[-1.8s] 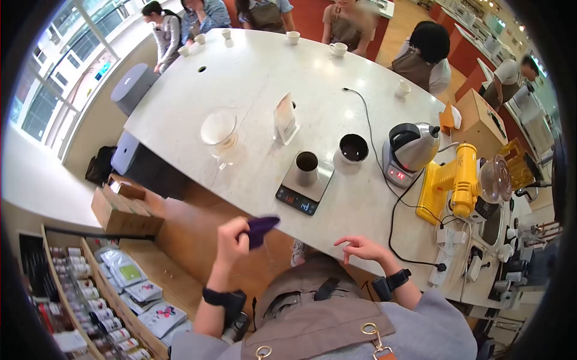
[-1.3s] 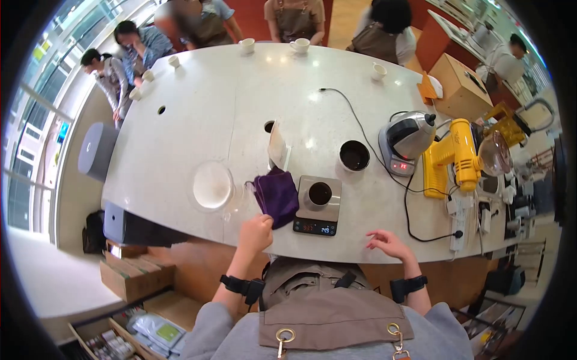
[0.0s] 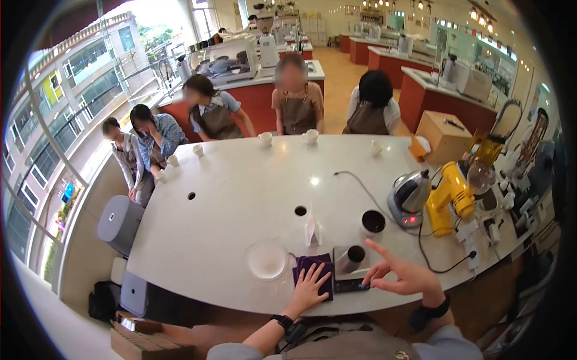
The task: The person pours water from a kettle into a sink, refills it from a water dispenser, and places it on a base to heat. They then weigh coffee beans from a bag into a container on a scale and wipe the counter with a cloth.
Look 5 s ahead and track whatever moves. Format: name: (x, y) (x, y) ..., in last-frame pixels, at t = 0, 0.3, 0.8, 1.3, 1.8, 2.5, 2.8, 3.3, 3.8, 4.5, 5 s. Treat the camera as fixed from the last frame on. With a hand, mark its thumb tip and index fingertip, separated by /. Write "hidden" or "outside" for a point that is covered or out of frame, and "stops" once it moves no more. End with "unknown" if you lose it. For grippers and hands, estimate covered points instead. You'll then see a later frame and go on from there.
purple cloth: (314, 275) (300, 293) (253, 299) (210, 269) stops
left hand: (328, 294)/(330, 272) (311, 310)/(317, 292) (258, 312)/(265, 298) (221, 277)/(221, 261) (224, 278)/(217, 259) (277, 286)/(271, 271) (282, 285)/(272, 266) unknown
right hand: (375, 285)/(369, 242) (356, 291)/(345, 252) (321, 302)/(313, 263) (305, 310)/(300, 280) (300, 311)/(295, 301) (314, 302)/(311, 294) (296, 284)/(296, 249) (267, 288)/(251, 247) (269, 288)/(250, 252) (285, 305)/(273, 263) (359, 287)/(369, 263)

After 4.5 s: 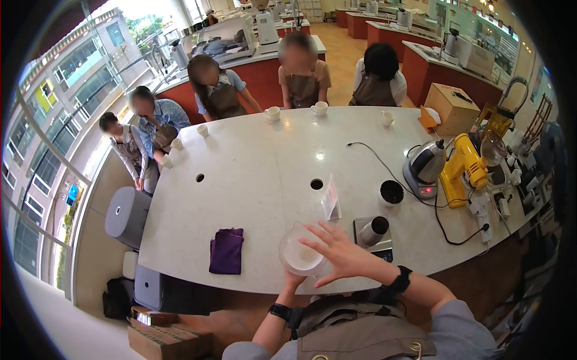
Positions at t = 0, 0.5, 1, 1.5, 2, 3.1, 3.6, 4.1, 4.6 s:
right hand: (317, 284)/(302, 240) (388, 259)/(396, 233) (352, 264)/(350, 247) (315, 268)/(310, 250) (318, 262)/(316, 249) (317, 235)/(316, 225) (316, 238)/(313, 225) (316, 231)/(320, 225) (358, 264)/(355, 266)

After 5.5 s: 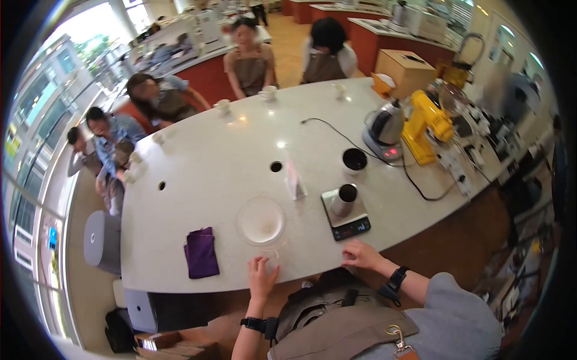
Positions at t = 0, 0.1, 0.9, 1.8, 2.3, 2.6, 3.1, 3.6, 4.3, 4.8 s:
right hand: (343, 264)/(348, 255) (355, 264)/(359, 252) (379, 256)/(379, 228) (382, 255)/(379, 228) (380, 256)/(379, 229) (379, 256)/(379, 229) (386, 256)/(380, 232) (494, 337)/(461, 344) unknown

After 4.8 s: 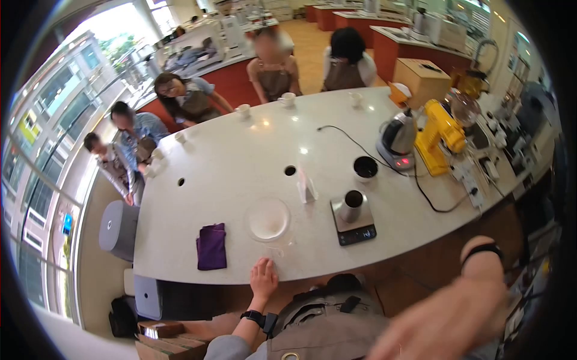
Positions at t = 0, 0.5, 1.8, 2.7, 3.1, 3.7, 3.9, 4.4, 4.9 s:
right hand: outside outside outside (398, 237)/(399, 244) (396, 242)/(397, 250) stops

